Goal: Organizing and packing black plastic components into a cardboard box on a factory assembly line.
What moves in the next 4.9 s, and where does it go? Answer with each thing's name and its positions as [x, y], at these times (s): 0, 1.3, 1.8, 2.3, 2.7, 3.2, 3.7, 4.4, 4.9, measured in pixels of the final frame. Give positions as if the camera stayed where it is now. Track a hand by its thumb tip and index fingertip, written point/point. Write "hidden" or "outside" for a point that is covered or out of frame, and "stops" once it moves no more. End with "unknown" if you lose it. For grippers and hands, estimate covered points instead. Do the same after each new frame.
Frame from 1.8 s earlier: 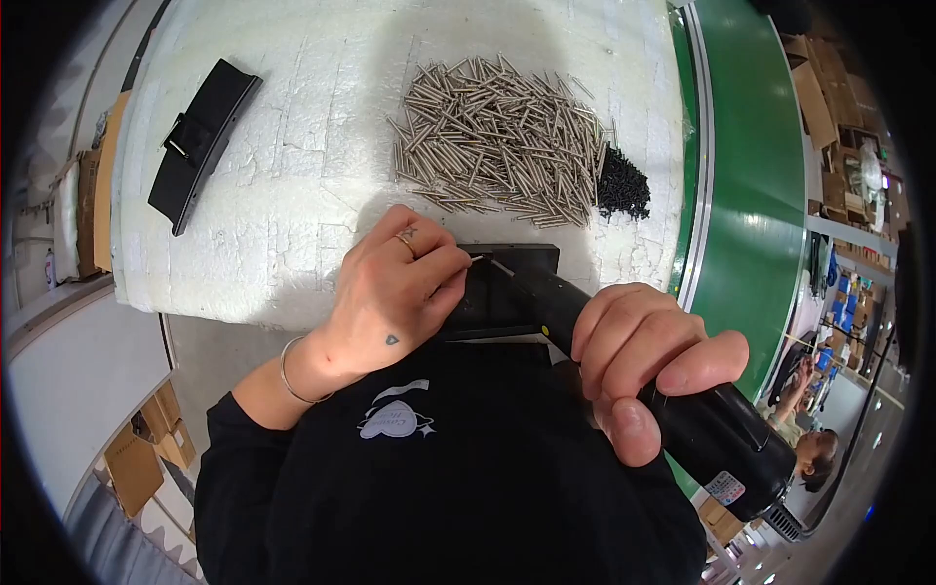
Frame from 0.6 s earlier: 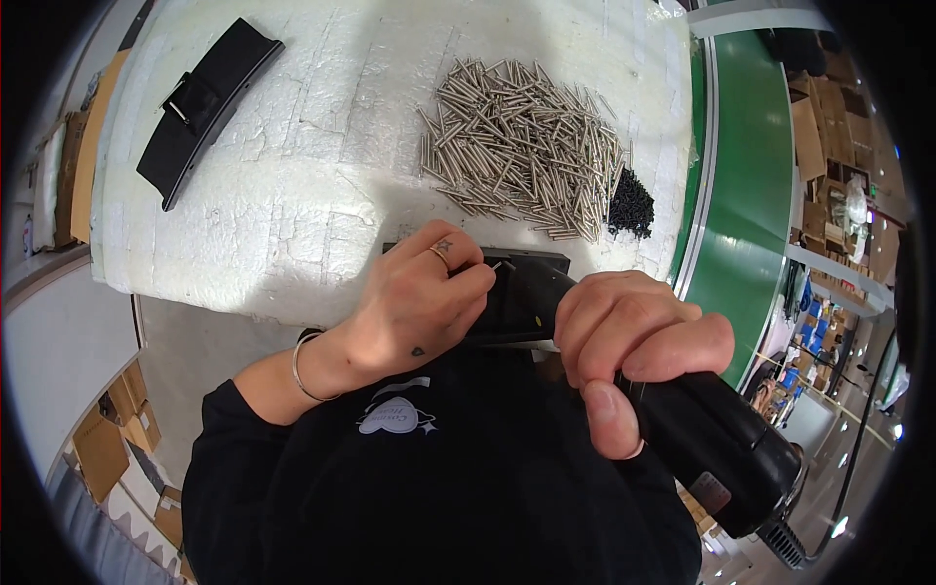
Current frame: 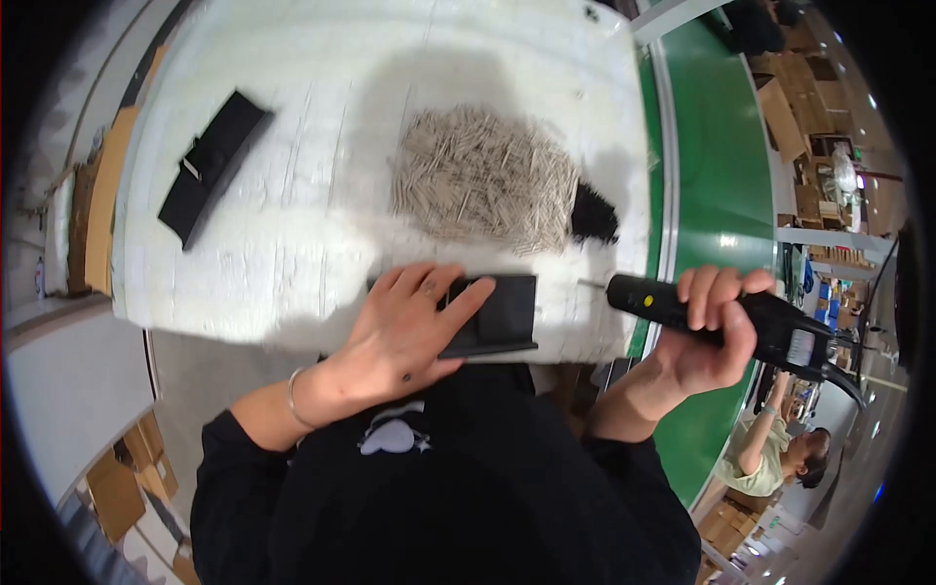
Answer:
black electric screwdriver: [709, 316] [682, 281] [645, 272] [634, 226] [634, 226] [634, 226] hidden hidden hidden
black plastic cover with metal pin: [468, 314] [199, 142] [227, 140] [398, 133] [667, 320] [696, 446] hidden hidden hidden
black plastic cover with metal pin: [215, 167] [215, 167] [245, 159] [490, 152] [652, 345] [700, 457] hidden hidden hidden
open cardboard box: [105, 205] [105, 205] [105, 205] [105, 205] [105, 205] [105, 205] [105, 205] [105, 205] [89, 226]
left hand: [455, 354]/[487, 281] [204, 182]/[167, 115] [243, 204]/[204, 122] [417, 249]/[413, 71] [597, 365]/[692, 345] [370, 280]/[362, 220] [359, 313]/[349, 293] [202, 311]/[199, 307] [151, 267]/[147, 277]
right hand: [739, 311]/[758, 274] [685, 256]/[684, 258] [641, 262]/[665, 241] [640, 275]/[689, 215] [664, 333]/[676, 306] [694, 436]/[690, 422] [614, 231]/[597, 212] [123, 181]/[113, 172] [151, 171]/[147, 170]

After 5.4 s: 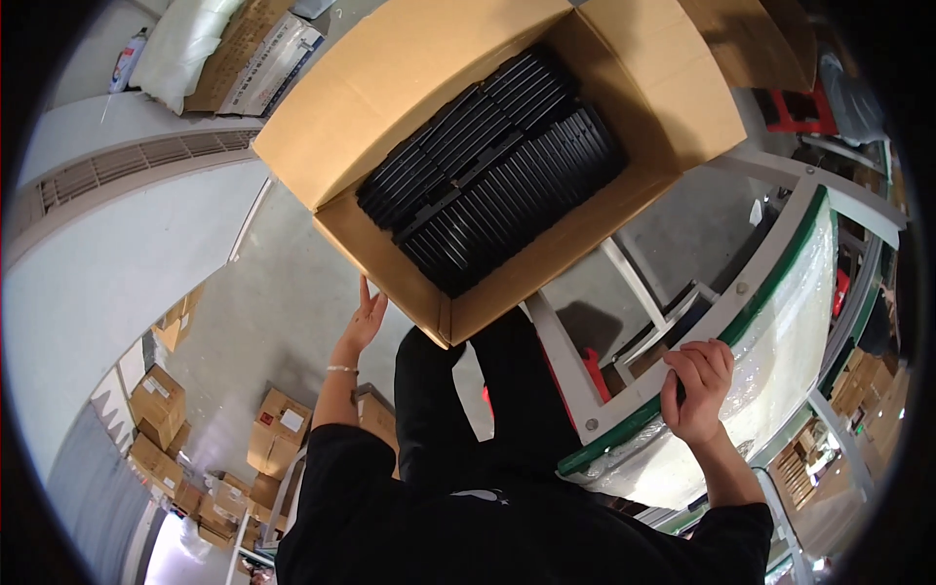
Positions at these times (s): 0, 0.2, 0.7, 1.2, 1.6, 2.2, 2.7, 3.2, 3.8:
open cardboard box: [490, 168] [494, 163] [473, 176] stops
stack of black plastic covers: [398, 193] [398, 193] [423, 179] [415, 189] [416, 188] [407, 186] [409, 183] [481, 186] [746, 540]
left hand: [382, 295]/[371, 277] [381, 286]/[367, 284] [424, 198]/[400, 153] [415, 198]/[406, 141] [416, 200]/[403, 148] [405, 198]/[386, 170] [407, 198]/[400, 161] [425, 224]/[423, 138] [659, 480]/[691, 430]
right hand: [674, 371]/[672, 356] [571, 334]/[569, 314] [414, 223]/[444, 225] [418, 196]/[443, 208] [420, 195]/[437, 209] [410, 191]/[435, 206] [406, 192]/[437, 207] [433, 247]/[537, 237] outside

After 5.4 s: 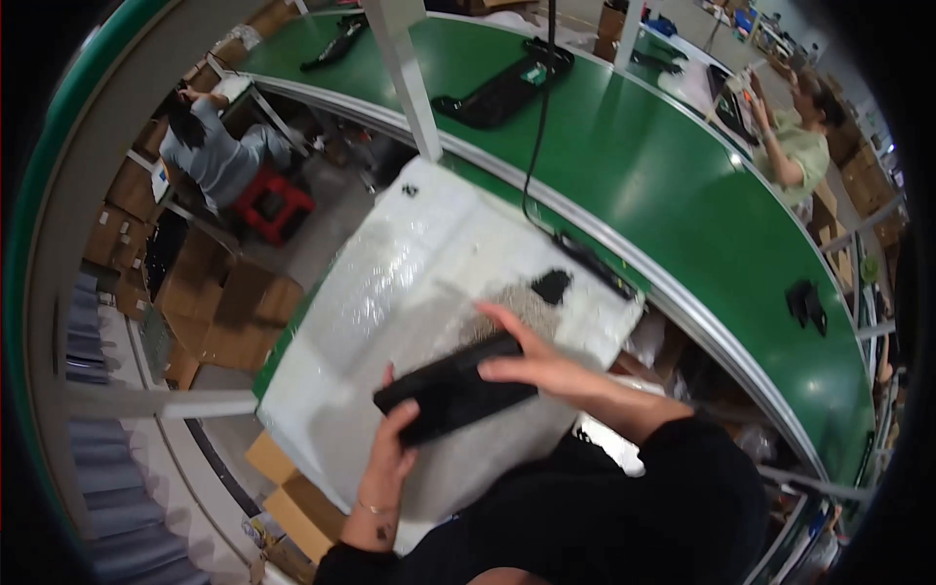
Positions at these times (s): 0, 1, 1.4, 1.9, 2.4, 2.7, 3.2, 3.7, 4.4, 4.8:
stack of black plastic covers: [456, 388] [433, 161] [433, 161] [436, 159] [440, 153] stops
left hand: [413, 407]/[400, 370] [406, 172]/[424, 172] [390, 167]/[404, 174] [406, 172]/[414, 179] [412, 165]/[424, 170] [408, 168]/[426, 174] [371, 288]/[383, 282] [359, 555]/[362, 544] [361, 510]/[351, 513] [364, 501]/[352, 507]
right hand: [487, 378]/[479, 311] [429, 134]/[419, 130] [449, 111]/[448, 125] [446, 123]/[443, 139] [453, 119]/[450, 134] [455, 124]/[454, 138] [434, 188]/[438, 158] [384, 483]/[378, 477] [359, 499]/[367, 496] [366, 495]/[373, 486]

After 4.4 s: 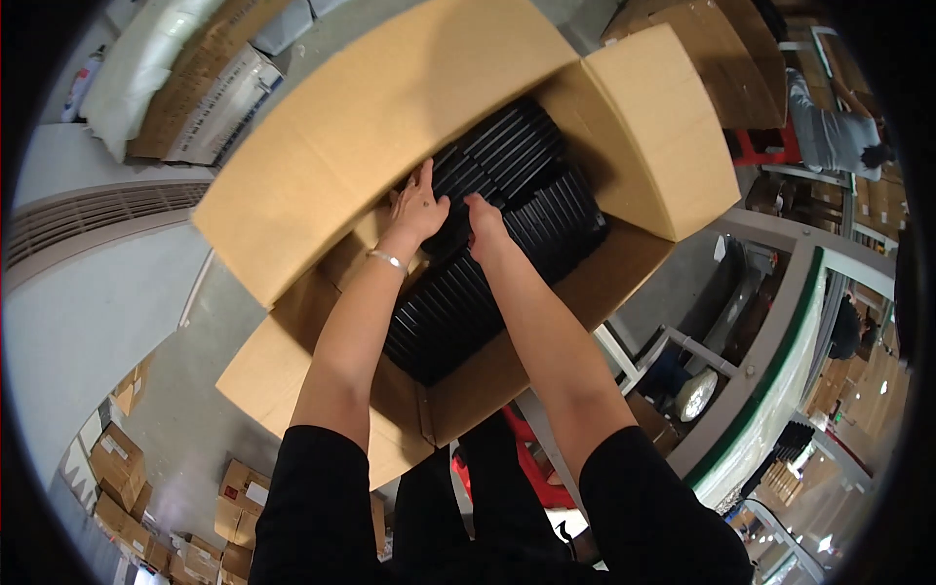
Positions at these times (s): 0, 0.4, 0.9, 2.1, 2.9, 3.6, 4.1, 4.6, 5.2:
stack of black plastic covers: [453, 187] [458, 199] [448, 207] [792, 461] [774, 491] [772, 448] [773, 434] [777, 454] [773, 462]
left hand: [443, 197]/[424, 163] [455, 200]/[434, 164] [448, 205]/[428, 160] [775, 530]/[824, 411] [810, 463]/[783, 455] [789, 441]/[773, 436] [789, 428]/[772, 426] [793, 410]/[776, 403] [721, 433]/[716, 411]

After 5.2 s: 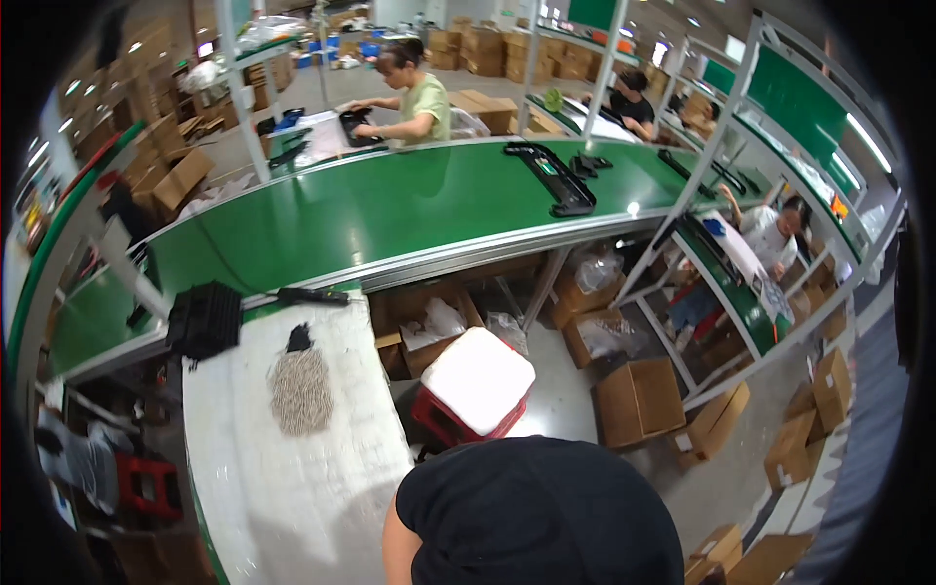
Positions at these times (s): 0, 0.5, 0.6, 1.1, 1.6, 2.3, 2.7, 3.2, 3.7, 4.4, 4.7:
stack of black plastic covers: hidden outside outside outside outside outside outside outside outside [242, 480] [215, 382]
left hand: [333, 573]/[325, 562] outside outside outside outside outside outside outside outside [224, 550]/[244, 521] [190, 427]/[219, 415]
right hand: outside outside outside outside outside outside outside outside outside [251, 453]/[239, 451] [217, 364]/[207, 361]

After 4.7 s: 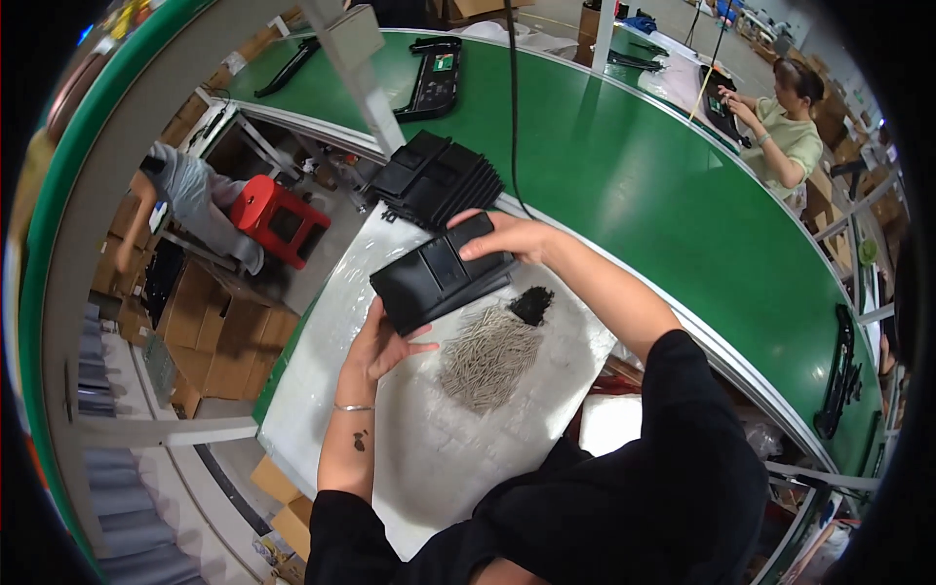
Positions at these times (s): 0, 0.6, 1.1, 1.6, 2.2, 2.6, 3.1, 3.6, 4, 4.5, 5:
stack of black plastic covers: [443, 273] [492, 207] [490, 212] [490, 213] [490, 213] [490, 213] hidden hidden hidden hidden hidden
left hand: [370, 294]/[415, 291] [467, 238]/[481, 234] [465, 231]/[484, 250] [453, 243]/[456, 263] [376, 578]/[378, 570] [390, 551]/[395, 544] [359, 489]/[367, 485] [341, 469]/[357, 466] [354, 468]/[366, 463] [355, 468]/[361, 465] [351, 476]/[356, 471]
right hand: [463, 257]/[451, 230] [498, 186]/[484, 175] [490, 160]/[503, 169] [508, 162]/[530, 156] [370, 475]/[358, 466] [342, 508]/[341, 496] [353, 449]/[358, 437] [351, 462]/[351, 445] [355, 464]/[343, 451] stops

